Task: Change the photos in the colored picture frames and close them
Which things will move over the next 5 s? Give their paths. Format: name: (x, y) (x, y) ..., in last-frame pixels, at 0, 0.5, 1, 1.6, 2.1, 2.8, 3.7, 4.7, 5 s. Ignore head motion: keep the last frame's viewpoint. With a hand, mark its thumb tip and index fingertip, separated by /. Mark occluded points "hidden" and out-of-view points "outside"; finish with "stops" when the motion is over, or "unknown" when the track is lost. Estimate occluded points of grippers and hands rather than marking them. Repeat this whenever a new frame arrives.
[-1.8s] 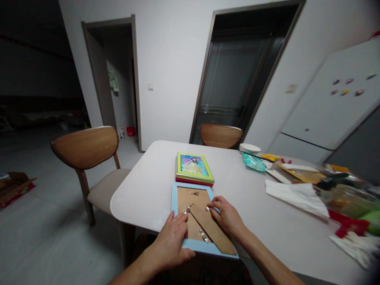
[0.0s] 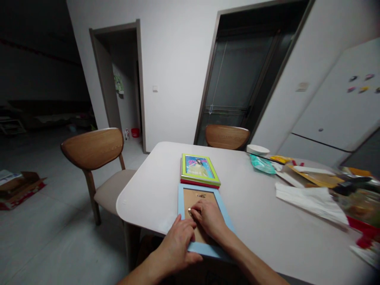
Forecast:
light blue picture frame: (203, 216) (203, 215) (203, 216) (201, 216) (201, 217) (200, 215) (204, 216) (208, 216) (224, 222)
left hand: (201, 265)/(197, 243) (201, 266)/(196, 243) (201, 267)/(196, 243) (202, 267)/(196, 243) (202, 264)/(196, 242) (198, 259)/(195, 240) (198, 260)/(194, 242) (198, 222)/(190, 201) (215, 229)/(202, 206)
right hand: (193, 208)/(191, 213) (188, 213)/(186, 219) (196, 202)/(193, 204) (199, 190)/(197, 191) (195, 191)/(196, 193) (210, 237)/(206, 240) (221, 235)/(211, 229) (224, 217)/(228, 203) (252, 227)/(258, 222)

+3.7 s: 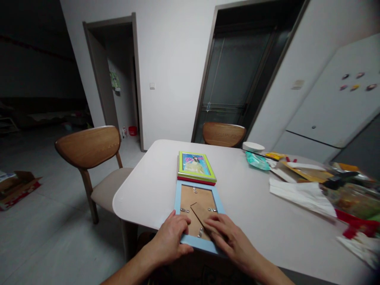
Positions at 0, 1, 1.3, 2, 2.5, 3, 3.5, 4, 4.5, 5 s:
light blue picture frame: (200, 212) (205, 212) (221, 218) (260, 207) (253, 207) stops
lime green picture frame: (195, 165) (195, 165) (195, 165) (195, 165) (195, 165) (196, 164) (200, 189) (195, 210) stops
left hand: (193, 254)/(190, 237) (194, 218)/(186, 198) (210, 224)/(198, 202) (241, 227)/(239, 212) (197, 184)/(194, 169) (193, 185)/(194, 174) (199, 187)/(197, 171) (180, 210)/(175, 189) (175, 214)/(171, 193) (173, 213)/(171, 194)
right hand: (216, 230)/(206, 224) (219, 212)/(224, 199) (246, 222)/(252, 217) (276, 204)/(268, 196) (223, 179)/(222, 174) (211, 170)/(209, 173) (213, 218)/(209, 210) (187, 245)/(173, 228) (199, 207)/(197, 206) (177, 206)/(177, 209)

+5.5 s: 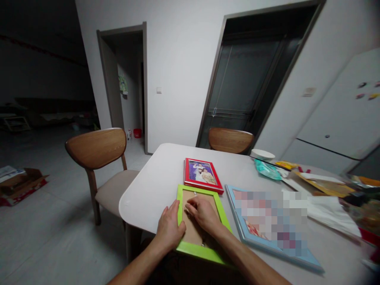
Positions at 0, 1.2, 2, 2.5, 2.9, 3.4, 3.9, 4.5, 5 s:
lime green picture frame: (203, 222) (204, 221) (209, 227) (207, 223) (216, 221) (214, 222) (209, 225) stops
brown backing board with stand: (202, 220) (206, 220) (199, 212) (159, 206) stops
photo of woman in yellow dress with paper insert: hidden hidden hidden (205, 221) (213, 217) (187, 201) (180, 214) (179, 212) (187, 186)
left hand: (181, 222)/(179, 201) (182, 223)/(181, 202) (178, 200)/(180, 202) (149, 198)/(148, 194) (170, 204)/(168, 190) (184, 212)/(186, 191) (159, 223)/(160, 208) (178, 245)/(184, 217) (176, 206)/(178, 193)
right hand: (190, 203)/(188, 205) (203, 236)/(199, 234) (202, 213)/(198, 202) (225, 221)/(222, 204) (231, 206)/(230, 191) (231, 211)/(231, 195) (228, 219)/(223, 211) (192, 211)/(186, 209) (204, 199)/(198, 196)

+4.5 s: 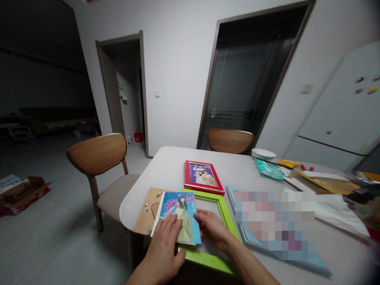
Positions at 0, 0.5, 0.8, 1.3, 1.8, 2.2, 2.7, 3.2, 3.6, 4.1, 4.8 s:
brown backing board with stand: (151, 211) (151, 211) (151, 211) (151, 211) (151, 211) (157, 214) (166, 211) (204, 227) (207, 224) stops
photo of woman in yellow dress with paper insert: (178, 217) (183, 191) (207, 212) (212, 224) (209, 227) (210, 222) (210, 222) hidden hidden hidden hidden
left hand: (178, 250)/(184, 222) (174, 210)/(176, 197) (195, 222)/(190, 206) (200, 262)/(198, 235) (198, 258)/(200, 241) (147, 240)/(150, 215) (161, 235)/(162, 213) (201, 252)/(199, 239) (205, 274)/(200, 238) (202, 270)/(198, 244) (201, 270)/(197, 250)
right hand: (192, 215)/(187, 213) (203, 202)/(197, 199) (223, 203)/(217, 196) (222, 208)/(214, 203) (219, 210)/(220, 212) (180, 222)/(178, 213) (187, 233)/(178, 214) (223, 247)/(215, 232) (223, 231)/(217, 223) (223, 217)/(220, 218) (215, 246)/(207, 249)

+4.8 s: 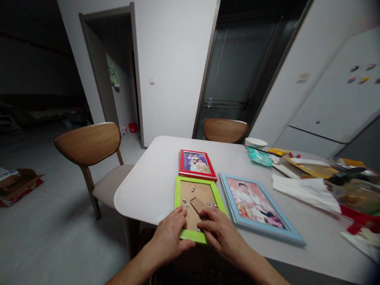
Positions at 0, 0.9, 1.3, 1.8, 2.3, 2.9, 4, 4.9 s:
lime green picture frame: (199, 207) (200, 209) (199, 209) (202, 211) (201, 212) (216, 199) (254, 202) (257, 203)
red picture frame: (197, 164) (197, 164) (197, 164) (197, 164) (197, 164) (197, 164) (197, 164) (188, 180)
brown backing board with stand: (199, 206) (200, 207) (199, 207) (201, 210) (200, 211) (214, 197) hidden hidden
purple couple photo with paper insert: (197, 163) (197, 163) (197, 163) (197, 163) (197, 163) (197, 163) (197, 163) (188, 179)
left hand: (193, 249)/(190, 232) (192, 250)/(189, 231) (191, 249)/(188, 234) (190, 251)/(188, 230) (189, 251)/(188, 226) (204, 233)/(202, 226) (219, 208)/(215, 189) (181, 203)/(184, 195)
right hand: (206, 228)/(199, 231) (191, 207)/(187, 207) (188, 212)/(183, 210) (193, 188)/(193, 191) (194, 182)/(195, 185) unknown

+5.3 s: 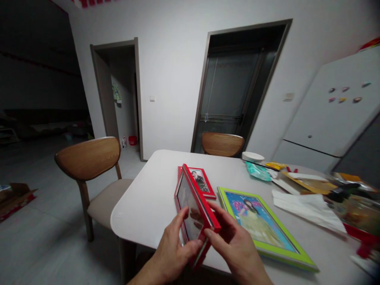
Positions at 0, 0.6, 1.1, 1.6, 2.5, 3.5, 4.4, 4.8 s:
red picture frame: (195, 212) (196, 227) (196, 229) (197, 230) (196, 229) (196, 230) (199, 233) (200, 235)
brown backing board with stand: hidden (195, 226) (192, 228) (193, 229) (189, 227) (193, 228) (149, 221) (149, 220)
purple couple photo with paper insert: (190, 212) hidden hidden hidden hidden hidden (197, 231) (198, 233)
left hand: (197, 242)/(188, 208) (175, 230)/(171, 209) (174, 235)/(171, 211) (173, 234)/(172, 211) (173, 235)/(173, 212) (174, 234)/(172, 214) (137, 212)/(136, 217) (147, 222)/(146, 208)
right hand: (205, 228)/(206, 202) (176, 264)/(168, 245) (209, 223)/(204, 220) (202, 218)/(198, 216) (190, 204)/(190, 206) (198, 237)/(193, 224) (212, 224)/(209, 214) (216, 222)/(212, 202)

